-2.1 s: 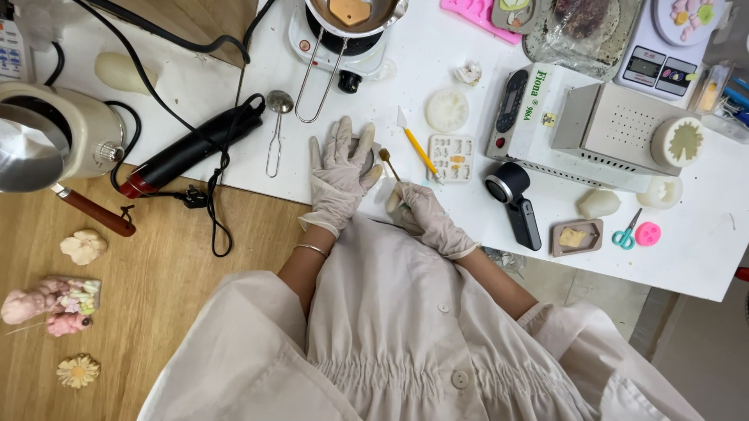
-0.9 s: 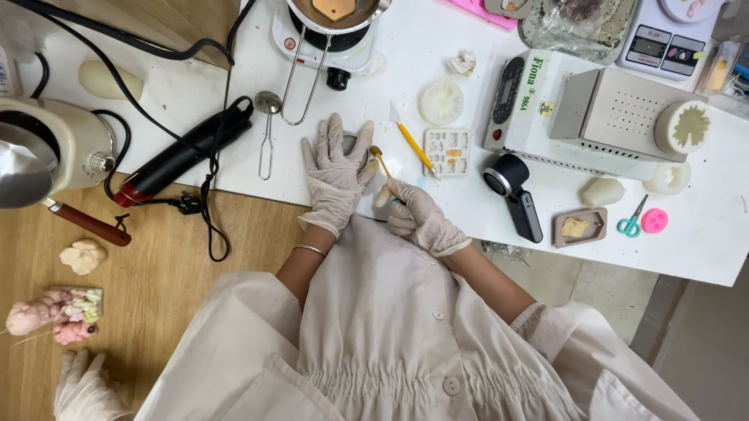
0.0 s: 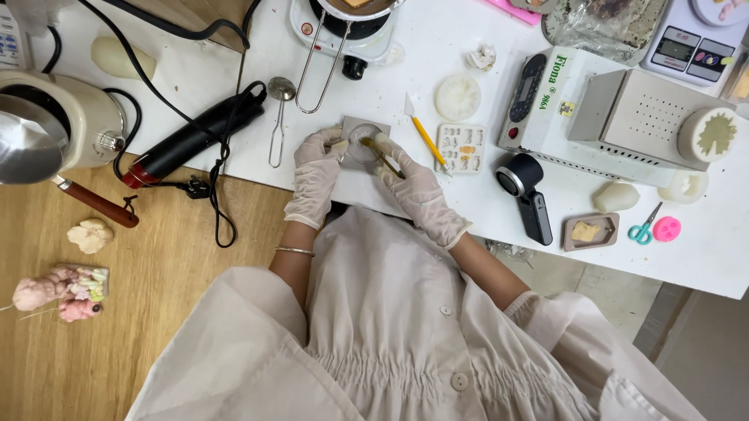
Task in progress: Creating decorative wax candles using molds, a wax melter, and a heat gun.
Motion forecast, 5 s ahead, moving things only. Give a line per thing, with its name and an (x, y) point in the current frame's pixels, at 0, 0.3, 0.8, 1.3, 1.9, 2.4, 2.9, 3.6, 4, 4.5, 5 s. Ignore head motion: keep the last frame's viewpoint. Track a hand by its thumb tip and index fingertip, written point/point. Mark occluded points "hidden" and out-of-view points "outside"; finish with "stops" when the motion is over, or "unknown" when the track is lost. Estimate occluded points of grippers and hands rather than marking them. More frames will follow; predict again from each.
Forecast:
small gold spoon: (382, 157) (364, 146) (362, 152) (366, 156) (362, 148) (362, 171) (368, 145) (407, 166) (428, 176) (362, 153) (354, 168)
grey square silicone mold: (365, 143) (366, 145) (369, 147) (369, 149) (369, 148) (367, 154) (371, 149) (377, 136) (369, 143) (333, 143) (337, 146)
left hand: (347, 144)/(345, 135) (342, 145)/(343, 135) (343, 142)/(343, 134) (350, 146)/(348, 134) (346, 145)/(348, 135) (342, 145)/(347, 131) (354, 150)/(348, 132) (363, 154)/(372, 141) (357, 159)/(358, 152) (327, 158)/(314, 134) (321, 157)/(315, 143)
right hand: (386, 169)/(385, 143) (379, 163)/(369, 143) (379, 175)/(371, 156) (382, 190)/(374, 161) (380, 170)/(372, 153) (377, 181)/(378, 181) (390, 175)/(379, 158) (413, 185)/(407, 165) (432, 191)/(430, 170) (381, 174)/(371, 141) (376, 179)/(355, 155)

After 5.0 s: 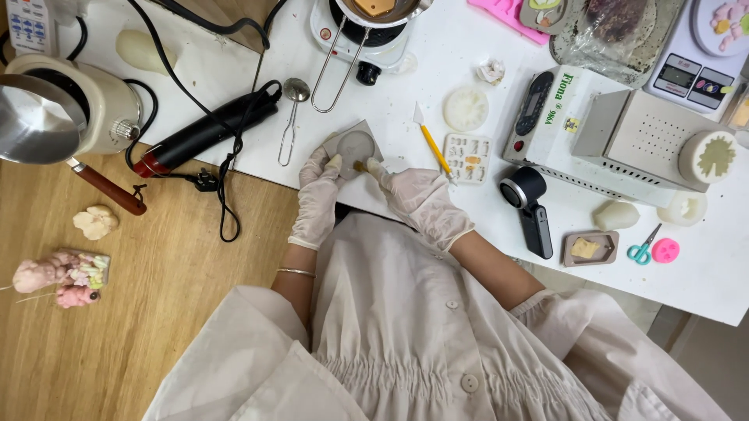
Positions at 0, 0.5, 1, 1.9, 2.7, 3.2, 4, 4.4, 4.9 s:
small gold spoon: (369, 171) (372, 181) (371, 187) (373, 179) (380, 166) (370, 136) (395, 158) (399, 158) (403, 159)
grey square silicone mold: (352, 150) (355, 149) (360, 151) (360, 157) (373, 154) (358, 146) (298, 208) (298, 216) (298, 216)
steel measuring spoon with wire handle: (291, 118) (291, 118) (291, 118) (291, 118) (291, 118) (291, 118) (291, 118) (301, 120) (328, 141)
left hand: (336, 159)/(331, 146) (341, 157)/(339, 144) (343, 161)/(336, 145) (355, 165)/(340, 154) (366, 167)/(356, 151) (360, 154)/(348, 151) (311, 183)/(272, 163) (307, 130)/(282, 127) (331, 148)/(326, 145)
right hand: (389, 183)/(370, 158) (392, 201)/(374, 174) (389, 203)/(376, 180) (401, 197)/(383, 168) (396, 193)/(394, 173) (393, 166)/(393, 162) (400, 168)/(403, 161) (407, 170)/(407, 161) (414, 181)/(408, 157)

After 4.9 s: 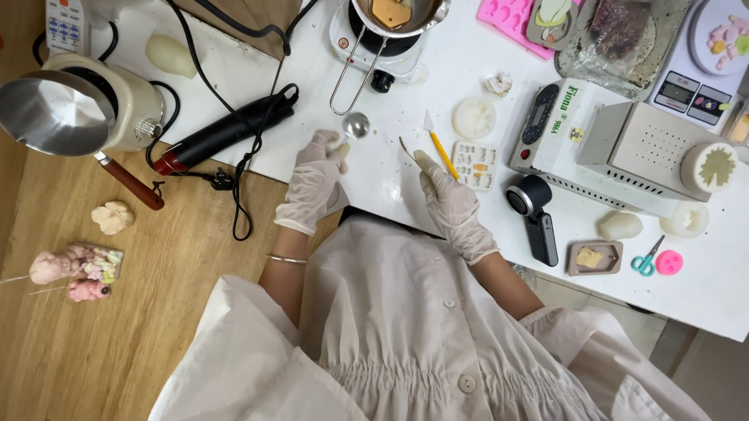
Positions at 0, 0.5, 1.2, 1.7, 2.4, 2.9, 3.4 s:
small gold spoon: (413, 158) (387, 170) (384, 174) (384, 174) (391, 170) stops
steel measuring spoon with wire handle: (342, 138) (364, 174) stops
left hand: (344, 146)/(339, 143) (364, 176)/(360, 186) (366, 176)/(364, 185) (366, 174)/(363, 184) (367, 172)/(359, 184) (365, 175)/(357, 179) (361, 177)/(356, 181)
right hand: (423, 179)/(418, 156) (397, 192)/(388, 169) (398, 194)/(389, 172) (404, 195)/(392, 173) stops

